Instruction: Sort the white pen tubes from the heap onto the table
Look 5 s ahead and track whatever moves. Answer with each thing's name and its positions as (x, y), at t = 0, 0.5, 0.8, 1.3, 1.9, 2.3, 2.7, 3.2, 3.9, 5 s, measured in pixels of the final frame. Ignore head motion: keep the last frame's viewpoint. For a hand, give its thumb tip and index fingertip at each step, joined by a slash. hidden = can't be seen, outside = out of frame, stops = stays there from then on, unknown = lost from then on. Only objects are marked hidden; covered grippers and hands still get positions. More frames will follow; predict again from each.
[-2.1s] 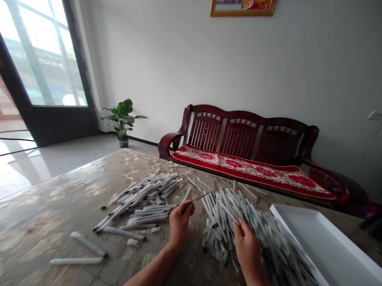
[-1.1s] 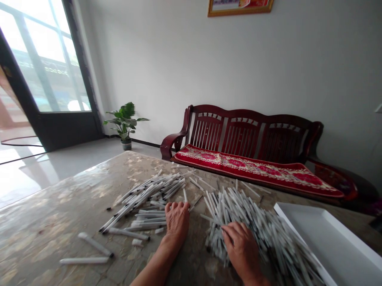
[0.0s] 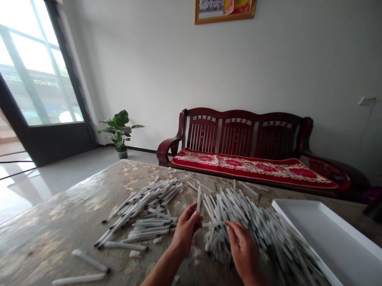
white pen with black tip: (199, 200) (205, 216) (211, 219) (169, 219) hidden hidden hidden hidden hidden hidden
left hand: (199, 211)/(199, 205) (213, 224)/(214, 227) (207, 218)/(208, 219) (168, 218)/(175, 214) (185, 221)/(190, 219) (194, 223)/(193, 221) (188, 224)/(190, 221) (189, 221)/(189, 220) (214, 233)/(211, 232) (209, 226)/(211, 225)
right hand: (230, 229)/(225, 224) (221, 235)/(218, 242) (226, 232)/(224, 235) (245, 224)/(248, 227) (231, 231)/(228, 228) (227, 230)/(223, 230) (225, 231)/(221, 232) (226, 230)/(222, 230) (223, 229)/(222, 238) (229, 229)/(226, 228)

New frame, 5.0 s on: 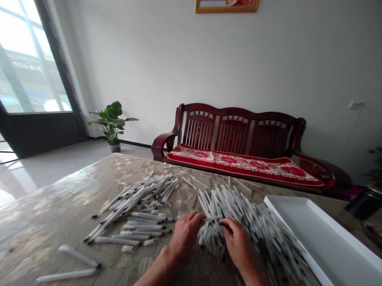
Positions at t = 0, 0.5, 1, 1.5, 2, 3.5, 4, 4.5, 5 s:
white pen tube: (211, 219) (208, 221) (198, 222) (197, 207) (194, 212) hidden hidden hidden hidden
white pen tube: hidden hidden hidden hidden hidden (211, 217) (212, 216) (202, 209) (202, 210)
left hand: (203, 221)/(205, 220) (207, 226)/(210, 224) (195, 212)/(198, 212) (190, 214)/(200, 213) (162, 211)/(168, 208) (198, 221)/(205, 220) (205, 205)/(207, 206) (201, 204)/(202, 208) (201, 205)/(202, 208)
right hand: (223, 224)/(219, 222) (220, 222)/(218, 225) (241, 221)/(239, 223) (235, 217)/(235, 216) (228, 220)/(226, 215) (228, 216)/(224, 218) (227, 218)/(223, 220) (221, 217)/(220, 216) (225, 217)/(221, 221)

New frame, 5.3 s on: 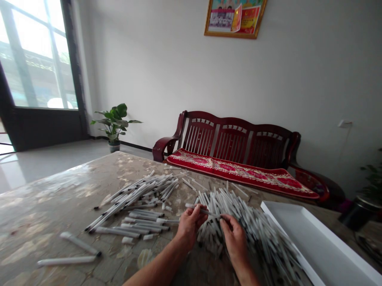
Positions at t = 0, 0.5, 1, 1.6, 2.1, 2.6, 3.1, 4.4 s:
white pen tube: (202, 209) (202, 210) (203, 211) (199, 211) (197, 210) (185, 203) (187, 201) (197, 205)
thin black pen refill: hidden hidden hidden hidden hidden (213, 211) (213, 228) (227, 219)
left hand: (202, 204)/(202, 208) (202, 204)/(202, 208) (202, 205)/(202, 208) (198, 203)/(197, 209) (196, 201)/(196, 207) (186, 197)/(187, 201) (189, 197)/(192, 202) (202, 207)/(203, 208)
right hand: (222, 218)/(220, 217) (224, 217)/(221, 216) (223, 217)/(220, 222) (222, 219)/(219, 218) (221, 223)/(218, 221) (232, 220)/(230, 221) (233, 221)/(230, 222) (228, 221)/(226, 217)

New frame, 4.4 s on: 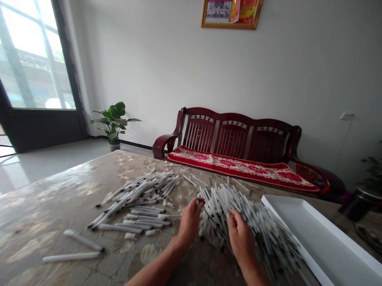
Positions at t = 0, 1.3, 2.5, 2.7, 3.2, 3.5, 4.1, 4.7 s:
thin black pen refill: (228, 213) (211, 217) hidden hidden hidden hidden hidden hidden
left hand: (202, 202)/(204, 203) (164, 201)/(167, 200) (212, 223)/(213, 221) (211, 222)/(211, 221) (213, 222)/(210, 220) (213, 223)/(210, 220) (213, 223)/(211, 220) (213, 222)/(215, 221)
right hand: (229, 215)/(226, 211) (219, 222)/(214, 214) (219, 216)/(217, 227) (218, 217)/(216, 224) (217, 217)/(216, 222) (218, 216)/(215, 221) stops

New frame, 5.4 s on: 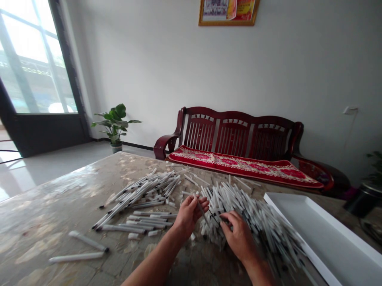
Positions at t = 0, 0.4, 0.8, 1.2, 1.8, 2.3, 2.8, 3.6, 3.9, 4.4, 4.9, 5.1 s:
white pen tube: (203, 207) (206, 210) (217, 209) (223, 208) (228, 202) hidden hidden hidden hidden hidden hidden hidden
thin black pen refill: hidden hidden hidden hidden (205, 212) (204, 222) (210, 218) (211, 207) (205, 208) hidden hidden hidden
white pen tube: hidden hidden hidden hidden hidden hidden hidden hidden (176, 214) (211, 215) stops
left hand: (199, 196)/(198, 198) (199, 197)/(197, 198) (207, 202)/(203, 204) (208, 203)/(206, 207) (197, 213)/(198, 212) (198, 218)/(201, 217) (203, 215)/(207, 212) (200, 210)/(200, 213) (179, 214)/(180, 211) (212, 219)/(212, 218) stops
right hand: (222, 220)/(218, 219) (216, 219)/(215, 229) (229, 215)/(226, 217) (241, 210)/(239, 210) (234, 208)/(234, 205) (227, 227)/(224, 216) (230, 221)/(225, 214) (224, 215)/(218, 207) (220, 216)/(215, 211) (218, 214)/(215, 221) (219, 214)/(216, 221) (219, 215)/(215, 213)

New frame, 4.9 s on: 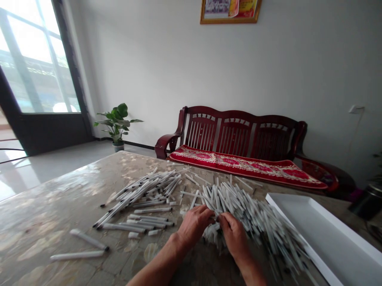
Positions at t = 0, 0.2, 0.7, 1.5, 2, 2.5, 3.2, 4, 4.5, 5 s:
white pen tube: (214, 216) (213, 215) (215, 214) (215, 215) (213, 217) (208, 214) (197, 203) (193, 203) stops
thin black pen refill: hidden hidden hidden hidden hidden (222, 216) (225, 216) (210, 221) stops
left hand: (214, 221)/(214, 219) (214, 221)/(214, 218) (214, 222)/(213, 220) (214, 221)/(213, 219) (211, 218)/(210, 218) (209, 216)/(209, 215) (196, 194)/(193, 196) (186, 192)/(182, 190) (181, 188)/(183, 181) (164, 208)/(165, 208)
right hand: (219, 215)/(217, 222) (220, 216)/(216, 213) (222, 216)/(219, 214) (222, 215)/(219, 218) (224, 220)/(220, 217) (229, 214)/(227, 216) (233, 213)/(230, 214) (222, 218)/(219, 221) (219, 222)/(213, 221) (221, 220)/(216, 220)

